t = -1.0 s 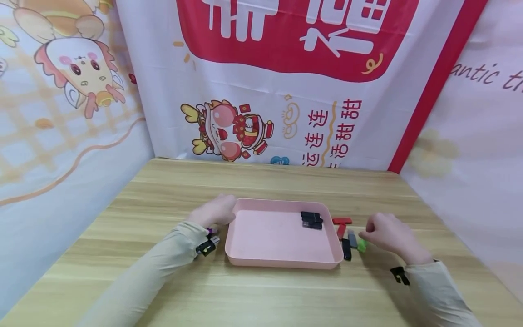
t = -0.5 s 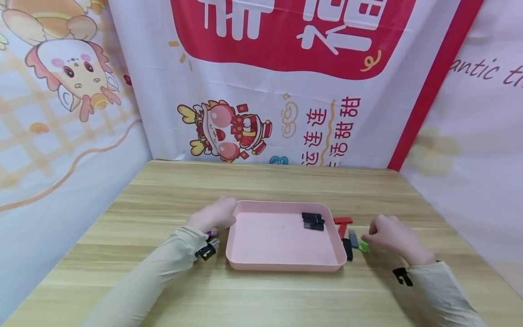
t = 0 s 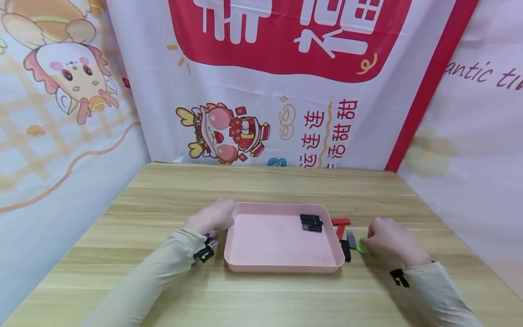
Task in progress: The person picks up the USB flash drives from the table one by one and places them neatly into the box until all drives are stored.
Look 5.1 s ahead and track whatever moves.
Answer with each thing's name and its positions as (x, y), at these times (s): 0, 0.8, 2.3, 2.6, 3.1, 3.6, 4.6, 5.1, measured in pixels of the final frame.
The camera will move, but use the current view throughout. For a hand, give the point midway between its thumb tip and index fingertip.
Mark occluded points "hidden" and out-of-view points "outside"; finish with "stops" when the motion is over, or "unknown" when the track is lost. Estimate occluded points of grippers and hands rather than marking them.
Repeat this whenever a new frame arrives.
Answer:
green USB flash drive: (361, 248) (361, 243) (360, 235) (359, 230) (360, 225) (359, 224) (332, 215) (314, 222)
right hand: (361, 244) (358, 246) (361, 240) (360, 238) (360, 233) (359, 231) (332, 223) (313, 228)

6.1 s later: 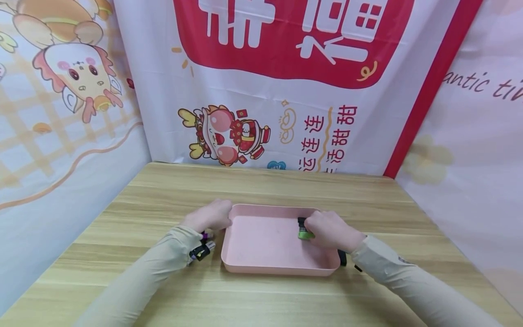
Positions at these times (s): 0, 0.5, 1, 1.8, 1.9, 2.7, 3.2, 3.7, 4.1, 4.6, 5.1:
right hand: (308, 236) (309, 235) (316, 231) (340, 232) (340, 233) (345, 239) (344, 240) (344, 242) stops

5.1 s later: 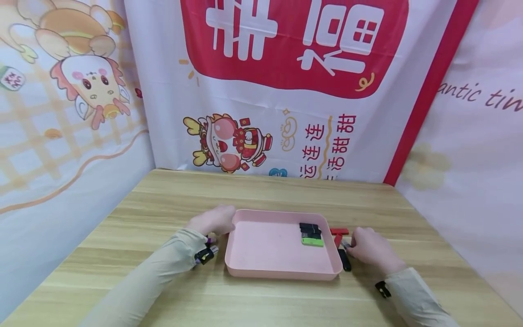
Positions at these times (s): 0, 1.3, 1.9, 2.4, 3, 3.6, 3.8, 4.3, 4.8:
gray USB flash drive: (345, 247) (347, 251) (348, 251) (348, 246) (349, 239) (351, 231) (348, 228) (341, 225) (327, 224)
right hand: (346, 249) (349, 255) (349, 254) (349, 252) (347, 247) (346, 236) (343, 232) (334, 229) (321, 230)

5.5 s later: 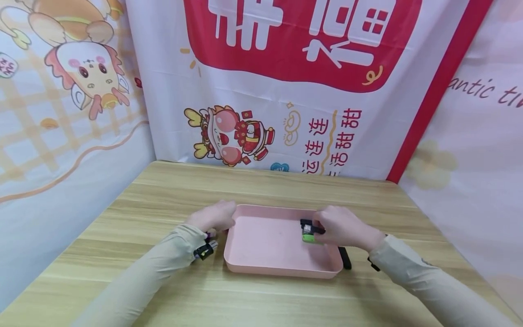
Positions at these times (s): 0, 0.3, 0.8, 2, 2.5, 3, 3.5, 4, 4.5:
gray USB flash drive: (313, 230) (311, 237) (312, 242) (311, 244) stops
right hand: (312, 235) (310, 240) (312, 244) (313, 244) (325, 216) (343, 226) (350, 236) (348, 242) (347, 245)

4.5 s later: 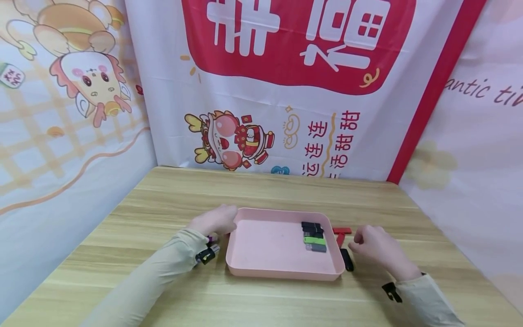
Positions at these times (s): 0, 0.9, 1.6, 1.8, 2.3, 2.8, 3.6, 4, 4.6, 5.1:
right hand: (348, 246) (345, 252) (342, 254) (341, 255) (339, 255) (339, 256) (340, 257) stops

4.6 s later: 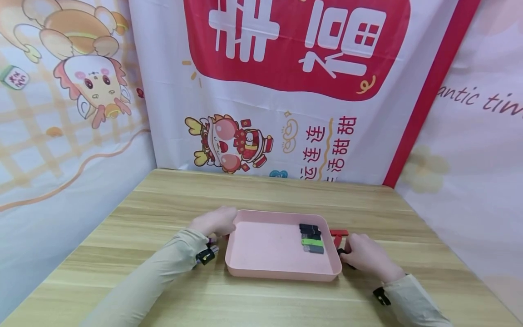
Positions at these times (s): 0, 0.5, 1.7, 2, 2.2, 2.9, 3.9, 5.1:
black USB flash drive: (343, 254) (342, 252) (345, 240) (345, 236) (344, 232) (323, 225) (309, 253) (309, 255)
right hand: (339, 256) (340, 256) (341, 244) (339, 238) (337, 234) (316, 228) (305, 255) (306, 254)

